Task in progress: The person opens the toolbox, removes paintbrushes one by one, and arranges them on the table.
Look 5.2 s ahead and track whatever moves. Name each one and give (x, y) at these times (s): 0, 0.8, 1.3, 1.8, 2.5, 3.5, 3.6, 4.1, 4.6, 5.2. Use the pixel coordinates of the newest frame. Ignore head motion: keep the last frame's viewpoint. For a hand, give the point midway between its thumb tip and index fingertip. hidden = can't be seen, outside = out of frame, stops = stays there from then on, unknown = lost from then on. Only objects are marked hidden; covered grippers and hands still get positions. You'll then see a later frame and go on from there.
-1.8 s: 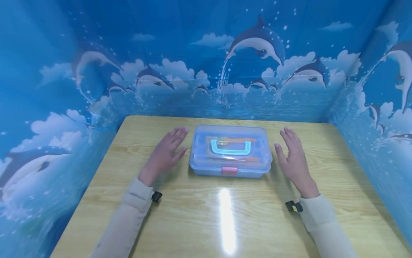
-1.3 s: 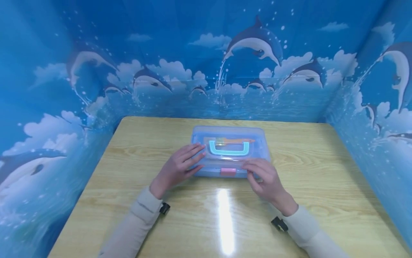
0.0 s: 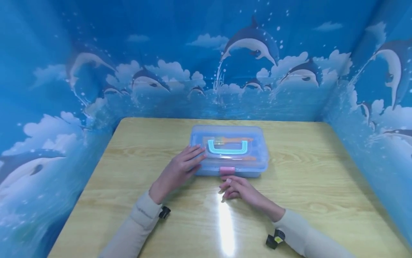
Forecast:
right hand: (224, 179) (227, 173) (227, 171) (227, 172) (227, 172) (226, 176) (226, 176) (229, 179) (230, 181) (232, 183)

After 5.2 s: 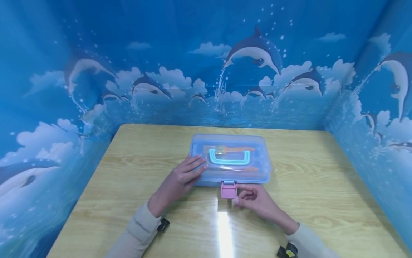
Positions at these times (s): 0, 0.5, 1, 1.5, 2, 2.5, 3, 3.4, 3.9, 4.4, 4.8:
right hand: (234, 194) (234, 196) (237, 195) (242, 198) (255, 176) (255, 171) (255, 172) (255, 172) (256, 172) stops

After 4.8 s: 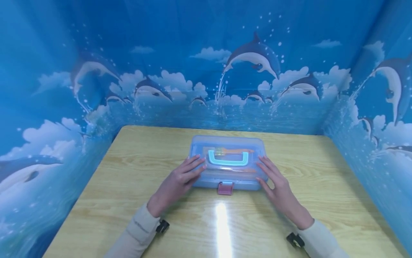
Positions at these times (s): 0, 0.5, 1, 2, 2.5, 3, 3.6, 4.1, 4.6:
blue plastic toolbox with clear lid: (229, 162) (229, 162) (228, 160) (228, 159) (228, 159) (227, 158) (228, 156) stops
left hand: (201, 173) (201, 169) (200, 164) (200, 155) (199, 154) (196, 162) (187, 181) (185, 189) unknown
right hand: (257, 172) (257, 173) (258, 167) (261, 159) (261, 154) (263, 144) (262, 134) (261, 129) (263, 126)

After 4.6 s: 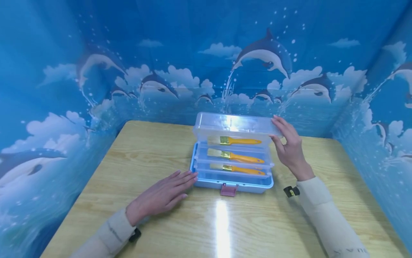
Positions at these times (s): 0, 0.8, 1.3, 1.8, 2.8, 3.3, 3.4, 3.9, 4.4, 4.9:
right hand: (272, 128) (277, 120) (277, 118) (274, 116) (268, 115) (266, 118) (265, 119) (263, 124) (264, 128) (262, 131)

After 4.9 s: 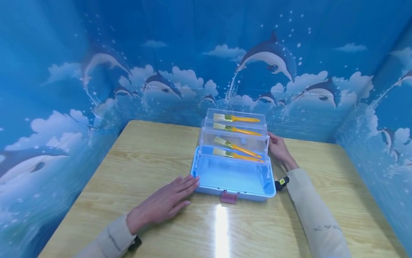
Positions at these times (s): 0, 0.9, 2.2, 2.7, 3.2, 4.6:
right hand: (265, 134) (264, 134) (243, 148) (237, 153) stops

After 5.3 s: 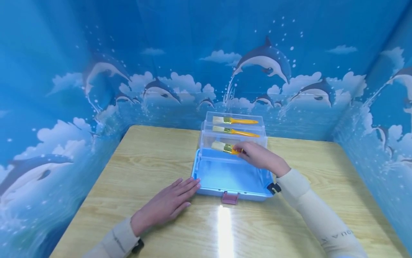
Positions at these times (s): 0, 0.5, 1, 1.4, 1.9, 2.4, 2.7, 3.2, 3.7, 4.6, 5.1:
orange-handled paintbrush: (236, 151) (233, 148) (234, 148) (235, 147) (238, 146) (241, 148) (243, 150) (247, 153) (253, 153) (266, 156) (272, 156)
right hand: (234, 155) (231, 152) (231, 151) (233, 151) (237, 149) (241, 153) (243, 154) (248, 157) (254, 157) (267, 160) (273, 160)

